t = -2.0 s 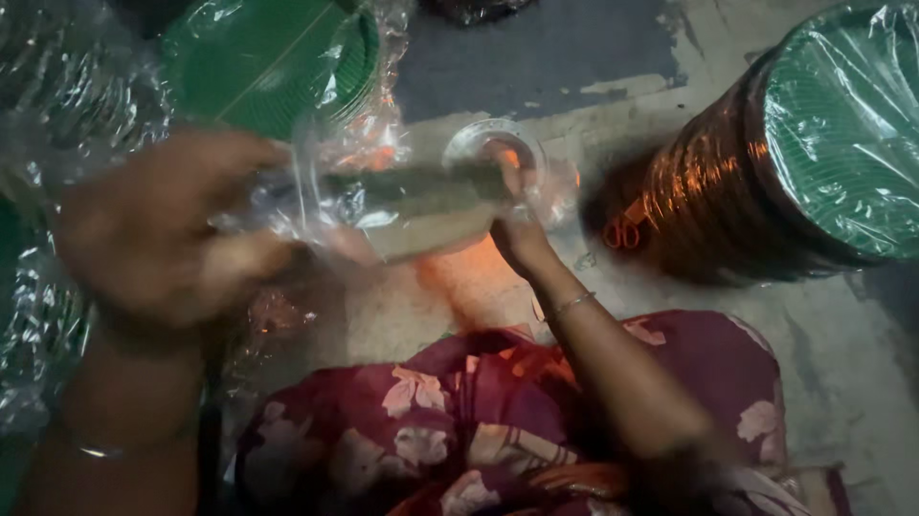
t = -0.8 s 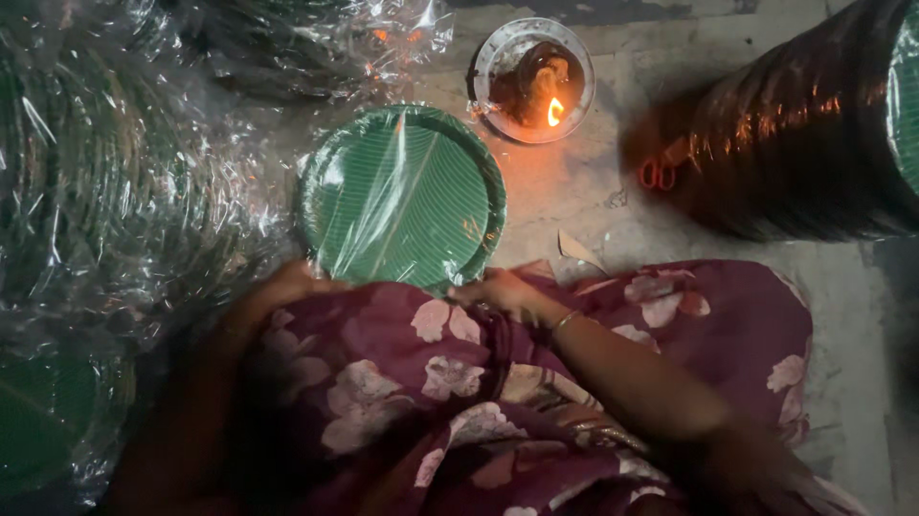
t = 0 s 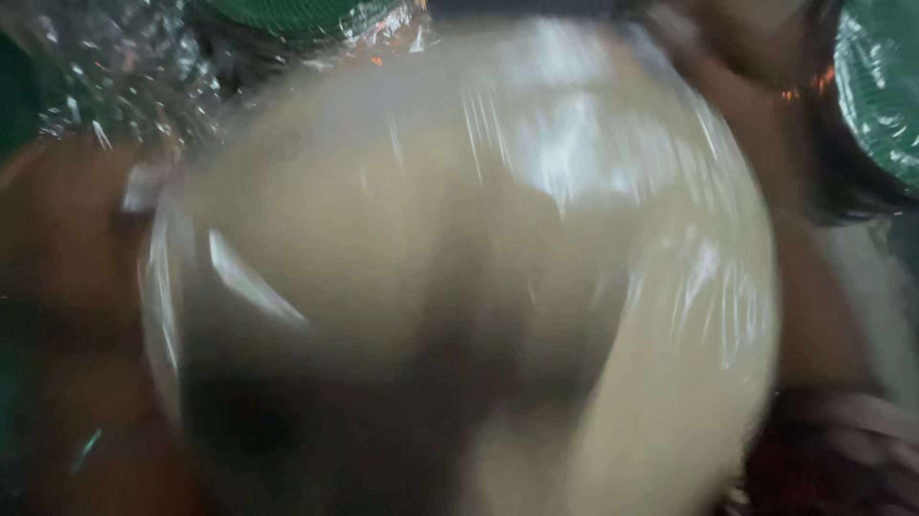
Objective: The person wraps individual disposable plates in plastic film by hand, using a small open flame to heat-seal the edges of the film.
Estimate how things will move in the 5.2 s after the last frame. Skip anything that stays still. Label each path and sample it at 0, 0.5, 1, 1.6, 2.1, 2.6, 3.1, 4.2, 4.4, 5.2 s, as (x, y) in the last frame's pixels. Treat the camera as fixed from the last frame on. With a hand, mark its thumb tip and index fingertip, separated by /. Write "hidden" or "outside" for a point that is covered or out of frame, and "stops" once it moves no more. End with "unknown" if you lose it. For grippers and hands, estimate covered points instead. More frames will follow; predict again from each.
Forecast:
plastic-wrapped green plate pack: (459, 287) (430, 233) (461, 208) (458, 213) (492, 233) (482, 223) (450, 209) (395, 202) (408, 199) (440, 209)
left hand: (231, 189)/(221, 167) (306, 128)/(306, 119) (407, 123)/(402, 117) (369, 135)/(375, 117) (330, 149)/(348, 157) (416, 251)/(420, 213) (390, 194)/(369, 175) (334, 290)/(323, 280) (325, 268)/(321, 266) (301, 138)/(301, 135)
right hand: (583, 121)/(577, 117) (538, 129)/(530, 137) (535, 150)/(541, 144) (517, 195)/(516, 167) (391, 194)/(383, 171) (565, 139)/(557, 142) (541, 145)/(541, 155) (487, 267)/(487, 273) (512, 257)/(518, 258) (552, 130)/(550, 119)

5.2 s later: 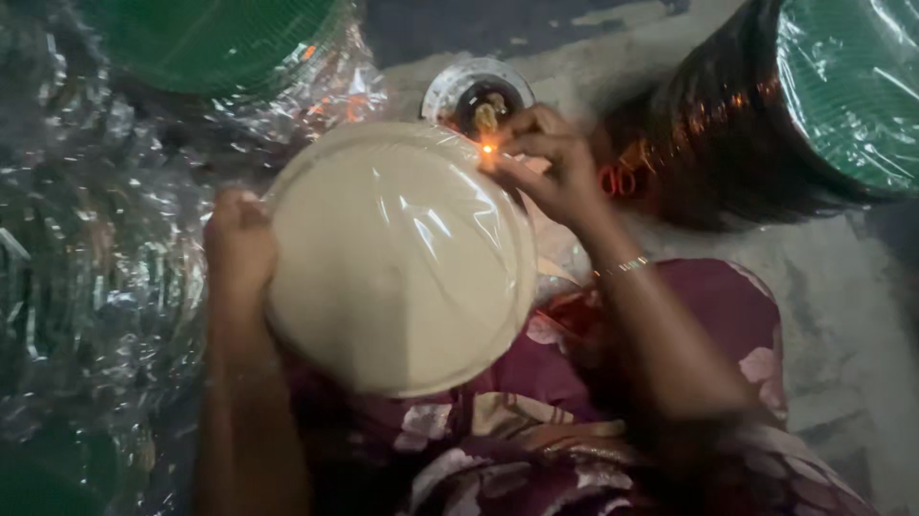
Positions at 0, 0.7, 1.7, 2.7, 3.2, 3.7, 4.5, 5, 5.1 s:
plastic-wrapped green plate pack: (399, 258) (435, 231) (445, 246) (636, 54) outside (879, 60) (863, 77) stops
plastic-wrapped green plate pack: (208, 36) (208, 36) (208, 36) (208, 36) (208, 36) (208, 36) (218, 26) (247, 5) (321, 115)
left hand: (249, 205)/(251, 202) (328, 200)/(324, 197) (373, 248)/(368, 247) (453, 246)/(407, 192) (503, 275)/(507, 236) (503, 274)/(506, 240) (283, 119)/(235, 82) outside/(107, 12) outside/(88, 77)
right hand: (495, 167)/(492, 156) (507, 153)/(517, 142) (499, 156)/(508, 174) (627, 190)/(635, 170) (881, 84)/(894, 67) (842, 58)/(867, 20) (736, 69)/(748, 20) (486, 161)/(492, 104) (492, 137)/(499, 80)

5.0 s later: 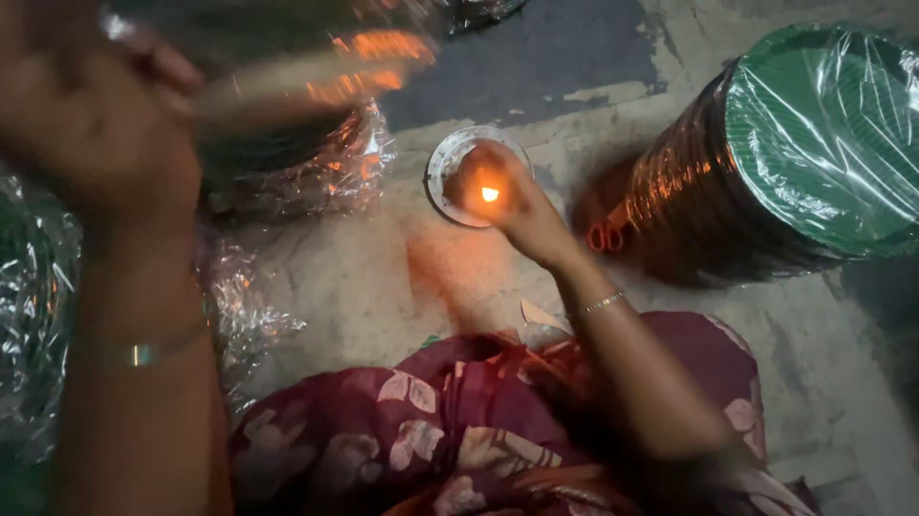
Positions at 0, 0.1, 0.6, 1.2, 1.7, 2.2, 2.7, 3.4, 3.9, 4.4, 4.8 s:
plastic-wrapped green plate pack: (273, 72) (325, 162) (333, 278) (371, 285) (359, 269) (271, 153) (403, 268) (427, 265) (445, 285) (448, 280) (439, 273)
left hand: (86, 53)/(155, 72) (47, 105)/(133, 122) (175, 300)/(196, 297) (321, 359)/(314, 348) (304, 333)/(297, 332) (188, 220)/(189, 210) (301, 205)/(300, 193) (347, 206)/(344, 201) (346, 240)/(347, 240) (336, 269)/(341, 269) (362, 284)/(349, 276)
right hand: (471, 206)/(478, 157) (477, 185)/(485, 137) (484, 252)/(484, 245) (440, 352)/(457, 357) (478, 287)/(471, 283) (446, 193)/(439, 202) (462, 209)/(466, 204) (486, 204)/(495, 188) (400, 252)/(396, 244) (483, 210)/(476, 206) (497, 206)/(498, 209)

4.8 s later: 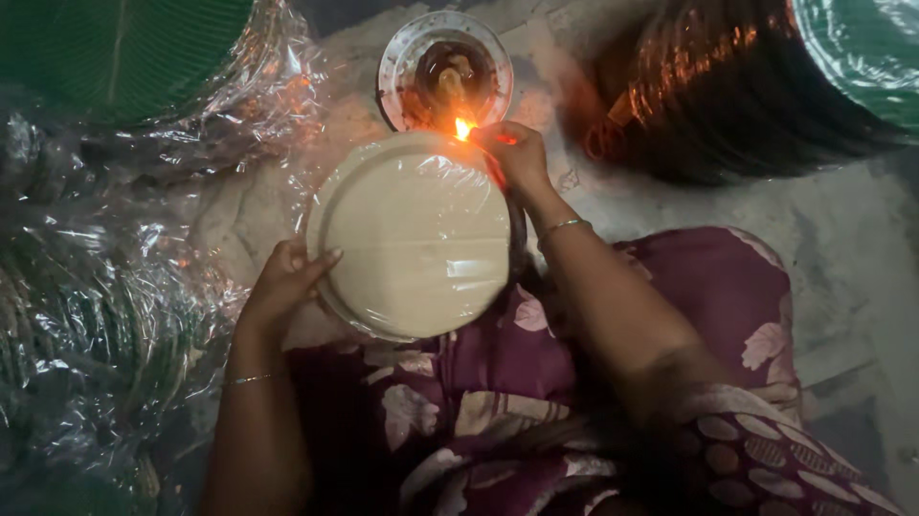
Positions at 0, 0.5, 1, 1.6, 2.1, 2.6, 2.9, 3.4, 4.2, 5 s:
plastic-wrapped green plate pack: (412, 236) (381, 237) (318, 239) (345, 225) (186, 83) (324, 179) (379, 231) (391, 225) (374, 258) (365, 227)
left hand: (336, 253)/(324, 244) (310, 237)/(282, 227) (323, 315)/(269, 266) (298, 321)/(277, 290) (133, 214)/(115, 184) (184, 199)/(185, 187) (252, 208)/(244, 199) (270, 210)/(269, 207) (296, 185)/(296, 180) (297, 212)/(258, 174)
right hand: (478, 133)/(479, 136) (460, 143)/(463, 148) (430, 183)/(421, 159) (466, 264)/(467, 256) (434, 103)/(428, 107) (441, 140)/(451, 135) (453, 137)/(453, 129) (465, 131)/(474, 120) (382, 196)/(381, 186) (444, 161)/(445, 153)

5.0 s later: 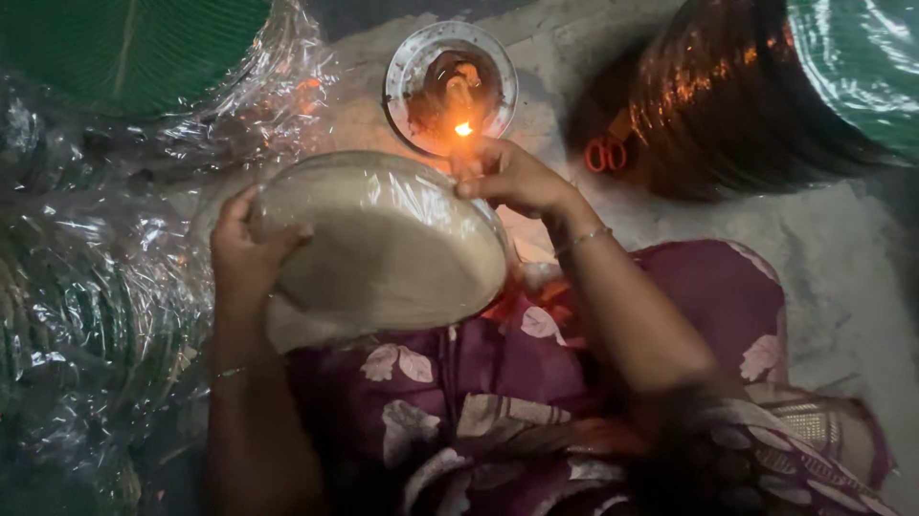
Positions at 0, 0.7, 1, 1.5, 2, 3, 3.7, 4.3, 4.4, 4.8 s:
plastic-wrapped green plate pack: (381, 244) outside outside (872, 24) stops
plastic-wrapped green plate pack: (129, 47) (129, 47) (129, 47) (129, 47) (129, 47) (139, 37) (339, 280) (344, 256) (354, 244) (358, 244)
left hand: (309, 225)/(271, 184) (459, 262)/(451, 210) (457, 260)/(453, 215) (445, 259)/(441, 219) (260, 141)/(188, 110) (279, 101)/(246, 79) (133, 252)/(134, 246) (235, 380)/(244, 369) (252, 381)/(254, 369) (300, 352)/(303, 345)
right hand: (460, 180)/(460, 172) (841, 80)/(842, 71) outside (862, 42)/(877, 35) (828, 66)/(843, 48) (502, 262)/(494, 228) (517, 190)/(485, 164) (464, 312)/(451, 300) (462, 324)/(447, 303) (445, 303)/(442, 267)

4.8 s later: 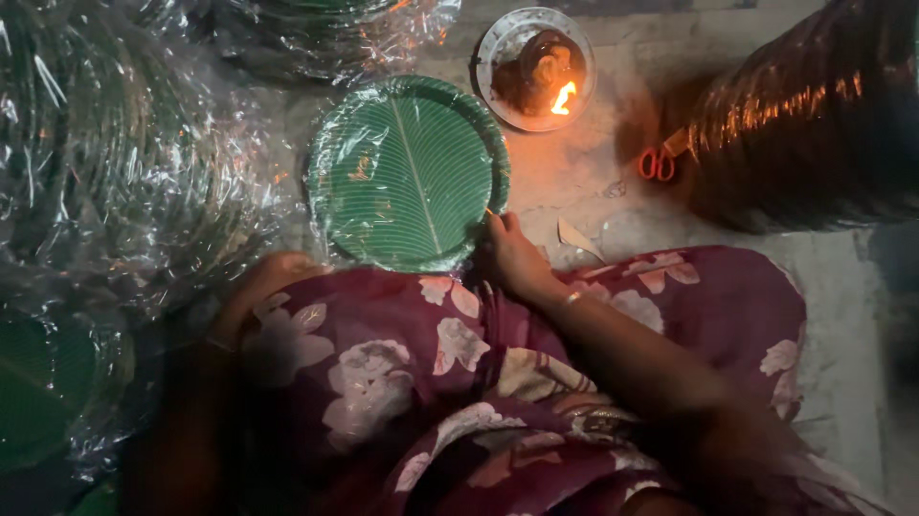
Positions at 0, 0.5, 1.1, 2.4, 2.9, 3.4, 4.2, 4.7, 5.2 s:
plastic-wrapped green plate pack: (408, 175) (380, 154) (379, 169) (444, 165) (477, 187) (472, 184) (471, 211) (471, 189) (458, 182)
left hand: (311, 270)/(313, 266) (281, 296)/(271, 276) (324, 265)/(322, 262) (288, 72)/(296, 52) (414, 99)/(413, 88) (389, 94)/(391, 78) (331, 115)/(353, 134) (401, 193)/(379, 167) (377, 165)/(361, 156)
right hand: (480, 252)/(486, 218) (503, 287)/(490, 262) (435, 258)/(439, 265) (563, 90)/(547, 96) (547, 134)/(551, 128) (557, 136)/(566, 105) (491, 136)/(484, 119) (553, 131)/(547, 136) (550, 137)/(547, 140)

